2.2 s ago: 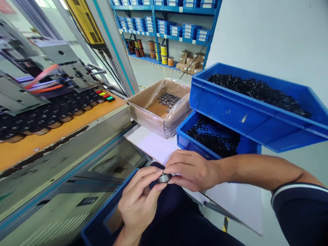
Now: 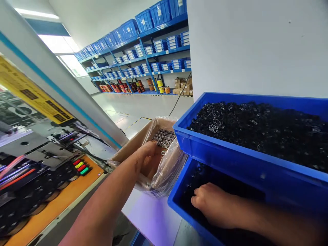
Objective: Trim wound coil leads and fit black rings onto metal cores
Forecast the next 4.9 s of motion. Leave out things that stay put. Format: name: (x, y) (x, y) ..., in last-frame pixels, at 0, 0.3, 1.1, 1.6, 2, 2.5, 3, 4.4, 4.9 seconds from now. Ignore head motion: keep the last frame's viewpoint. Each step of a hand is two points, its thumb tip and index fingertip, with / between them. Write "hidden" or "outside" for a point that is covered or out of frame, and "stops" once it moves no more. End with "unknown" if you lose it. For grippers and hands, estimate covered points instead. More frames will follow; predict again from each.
silver metal core: hidden (147, 153) hidden hidden outside hidden hidden hidden hidden

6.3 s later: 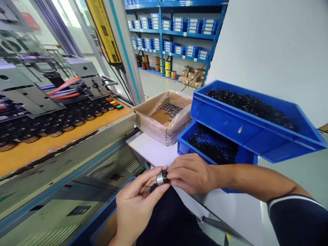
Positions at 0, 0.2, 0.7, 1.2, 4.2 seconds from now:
left hand: (166, 184)/(160, 169) (167, 185)/(161, 169) (171, 185)/(164, 172) (170, 183)/(166, 174) unknown
right hand: (171, 181)/(169, 179) (171, 181)/(168, 174) (173, 188)/(168, 176) (173, 181)/(169, 178) (197, 153)/(197, 159)

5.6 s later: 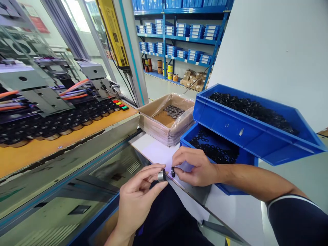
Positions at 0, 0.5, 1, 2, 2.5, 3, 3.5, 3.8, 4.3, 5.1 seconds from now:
silver metal core: (161, 176) (168, 175) (166, 177) (170, 176) (166, 181) (149, 177) (139, 179) (138, 181) (166, 180) (168, 177)
black plastic ring: (173, 172) (174, 175) (171, 176) (174, 176) (166, 177) (145, 179) hidden hidden hidden hidden
left hand: (166, 181)/(162, 171) (177, 181)/(169, 167) (174, 185)/(167, 167) (178, 182)/(172, 168) (165, 182)/(165, 179) (161, 181)/(155, 171) (149, 183)/(141, 171) (146, 184)/(141, 171) (173, 186)/(167, 170) (176, 183)/(170, 166)
right hand: (176, 168)/(173, 169) (177, 173)/(173, 172) (173, 180)/(171, 173) (175, 183)/(172, 172) (181, 173)/(178, 162) unknown

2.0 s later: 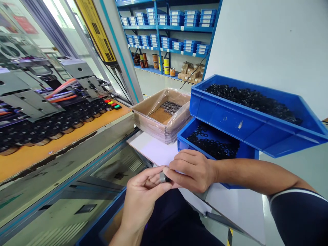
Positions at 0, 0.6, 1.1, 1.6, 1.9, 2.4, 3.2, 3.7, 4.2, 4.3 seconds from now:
silver metal core: (163, 177) (159, 182) (141, 180) (130, 183) (130, 184) (159, 182) (162, 178) (163, 178) (169, 181) (169, 180)
black plastic ring: (167, 177) (159, 178) (137, 182) hidden hidden hidden hidden hidden hidden hidden
left hand: (172, 183)/(165, 168) (159, 183)/(158, 181) (154, 183)/(147, 173) (141, 187)/(132, 175) (138, 187)/(132, 174) (167, 187)/(160, 171) (171, 183)/(164, 166) (172, 183)/(166, 168) (166, 182)/(168, 177) (168, 182)/(168, 175)
right hand: (168, 185)/(166, 173) (174, 174)/(170, 162) unknown

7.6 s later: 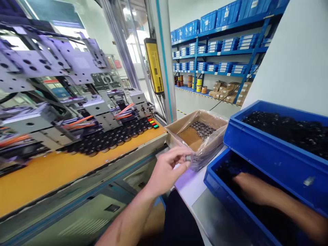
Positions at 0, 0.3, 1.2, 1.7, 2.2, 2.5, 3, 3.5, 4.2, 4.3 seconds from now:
silver metal core: (189, 158) (157, 210) outside outside (179, 244) (178, 245) (177, 243) (179, 244) outside outside
black plastic ring: hidden hidden outside outside outside outside outside outside (182, 241) (183, 242)
left hand: (189, 161)/(193, 154) (166, 220)/(162, 199) outside/(185, 231) outside/(185, 230) outside/(184, 225) outside/(183, 226) outside/(183, 223) outside/(184, 227) outside/(177, 225) outside/(178, 229)
right hand: (245, 189)/(238, 192) (236, 166)/(232, 166) outside outside outside outside outside outside outside outside

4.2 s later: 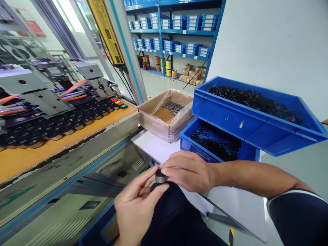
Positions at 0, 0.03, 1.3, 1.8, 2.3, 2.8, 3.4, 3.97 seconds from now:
silver metal core: (161, 178) (162, 178) (140, 174) (148, 175) (160, 178) (160, 180) (167, 182) (167, 176)
black plastic ring: hidden hidden hidden (187, 137) (165, 176) (165, 179) (167, 178) (167, 171)
left hand: (166, 182)/(156, 167) (165, 182)/(157, 168) (148, 178)/(142, 169) (155, 179)/(148, 166) (168, 181)/(160, 166) (168, 186)/(162, 168) (171, 185)/(167, 175) (160, 175)/(164, 161)

